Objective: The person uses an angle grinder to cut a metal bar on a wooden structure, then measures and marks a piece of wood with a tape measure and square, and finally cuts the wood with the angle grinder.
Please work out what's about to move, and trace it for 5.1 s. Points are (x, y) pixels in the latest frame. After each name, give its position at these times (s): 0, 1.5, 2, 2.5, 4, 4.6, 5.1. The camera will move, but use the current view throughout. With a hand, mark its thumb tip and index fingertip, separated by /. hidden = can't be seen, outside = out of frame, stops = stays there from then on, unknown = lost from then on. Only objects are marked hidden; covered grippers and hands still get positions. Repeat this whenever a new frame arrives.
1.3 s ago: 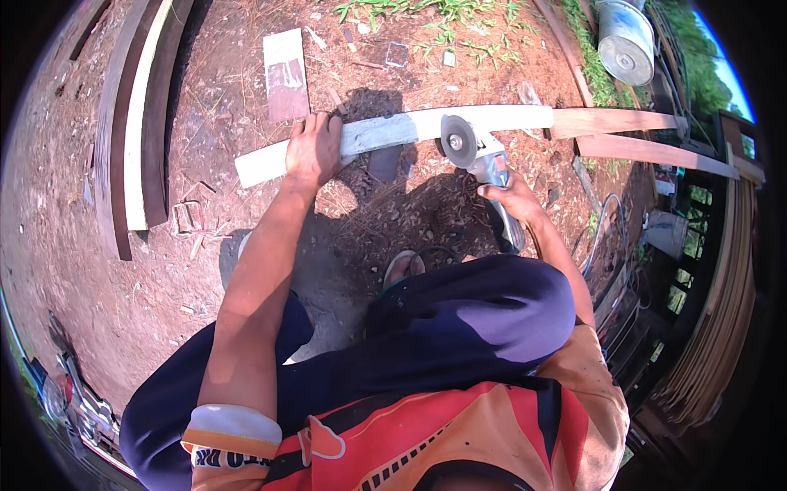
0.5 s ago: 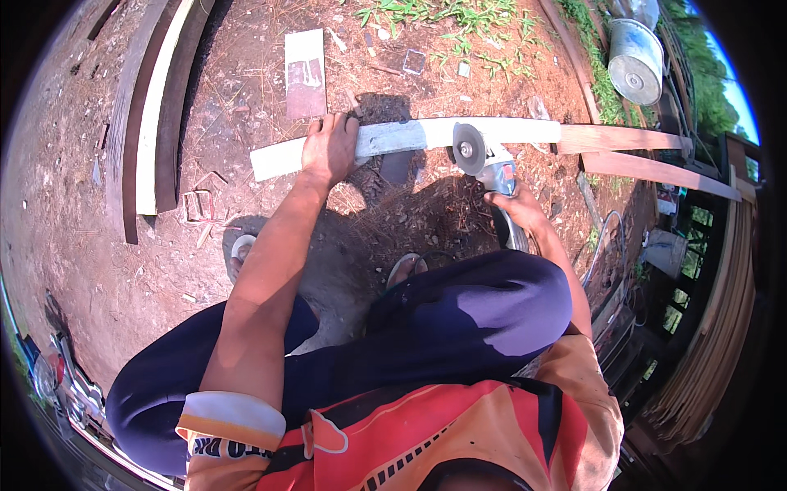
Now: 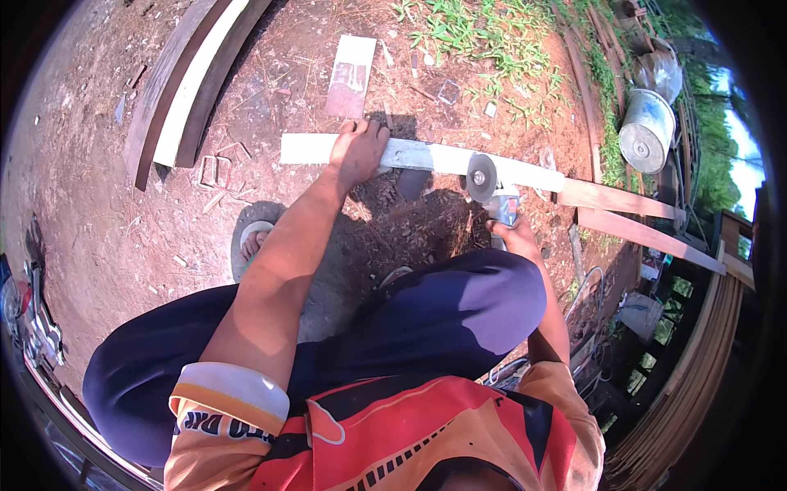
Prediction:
angle grinder: (503, 209) (502, 208) (503, 206) (503, 202) (508, 186) (509, 188) (503, 206)
right hand: (489, 227)/(492, 214) (487, 221)/(492, 211) (488, 222)/(492, 210) (489, 219)/(492, 209) (494, 199)/(499, 192) (494, 202)/(500, 196) (490, 222)/(495, 214)

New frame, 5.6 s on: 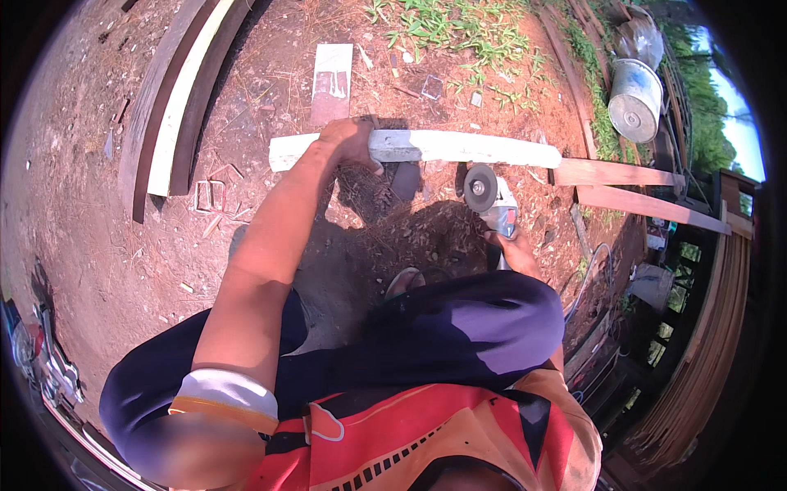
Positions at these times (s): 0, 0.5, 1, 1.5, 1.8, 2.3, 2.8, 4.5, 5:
angle grinder: (499, 218) (498, 193) (497, 187) (497, 188) (500, 186) (506, 184) (503, 180) (503, 171) (504, 169)
left hand: (375, 174)/(366, 136) (364, 153)/(362, 128) (365, 153)/(361, 129) (362, 152)/(358, 134) (367, 147)/(364, 130) (370, 143)/(370, 121) stops
right hand: (486, 236)/(492, 222) (484, 211)/(491, 193) (485, 204)/(491, 187) (485, 204)/(489, 189) (485, 201)/(490, 190) (491, 201)/(496, 189) (488, 197)/(495, 184) (489, 187)/(495, 174) (489, 183)/(494, 174)

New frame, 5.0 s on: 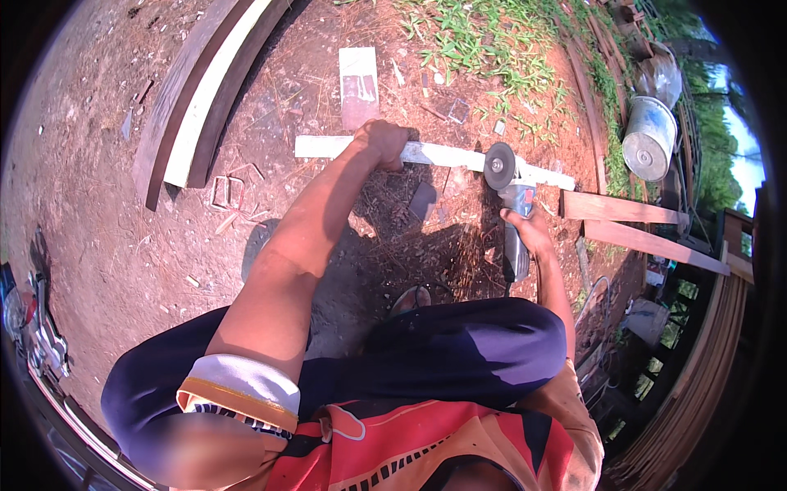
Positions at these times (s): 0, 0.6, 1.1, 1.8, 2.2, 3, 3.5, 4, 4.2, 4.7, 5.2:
angle grinder: (518, 199) (517, 202) (515, 205) (517, 194) (516, 205) (506, 273) (510, 273) (518, 244) (508, 230) (497, 218) (498, 217)
long white wooden plank: (437, 155) (435, 154) (435, 154) (435, 154) (436, 154) (458, 155) (452, 152) (443, 164) stops
left hand: (395, 164)/(389, 148) (390, 162)/(391, 148) (393, 163)/(390, 147) (394, 164)/(398, 142) (393, 164)/(396, 144) (378, 161)/(384, 141) (391, 164)/(375, 141) (387, 186)/(384, 148) (385, 173)/(385, 135) stops
right hand: (502, 211)/(508, 202) (501, 217)/(508, 207) (501, 221)/(508, 207) (503, 208)/(511, 198) (502, 217)/(506, 211) (490, 282)/(495, 270) (498, 283)/(500, 272) (506, 255)/(509, 240) (496, 245)/(498, 228) (486, 232)/(487, 221) (486, 230)/(487, 220)

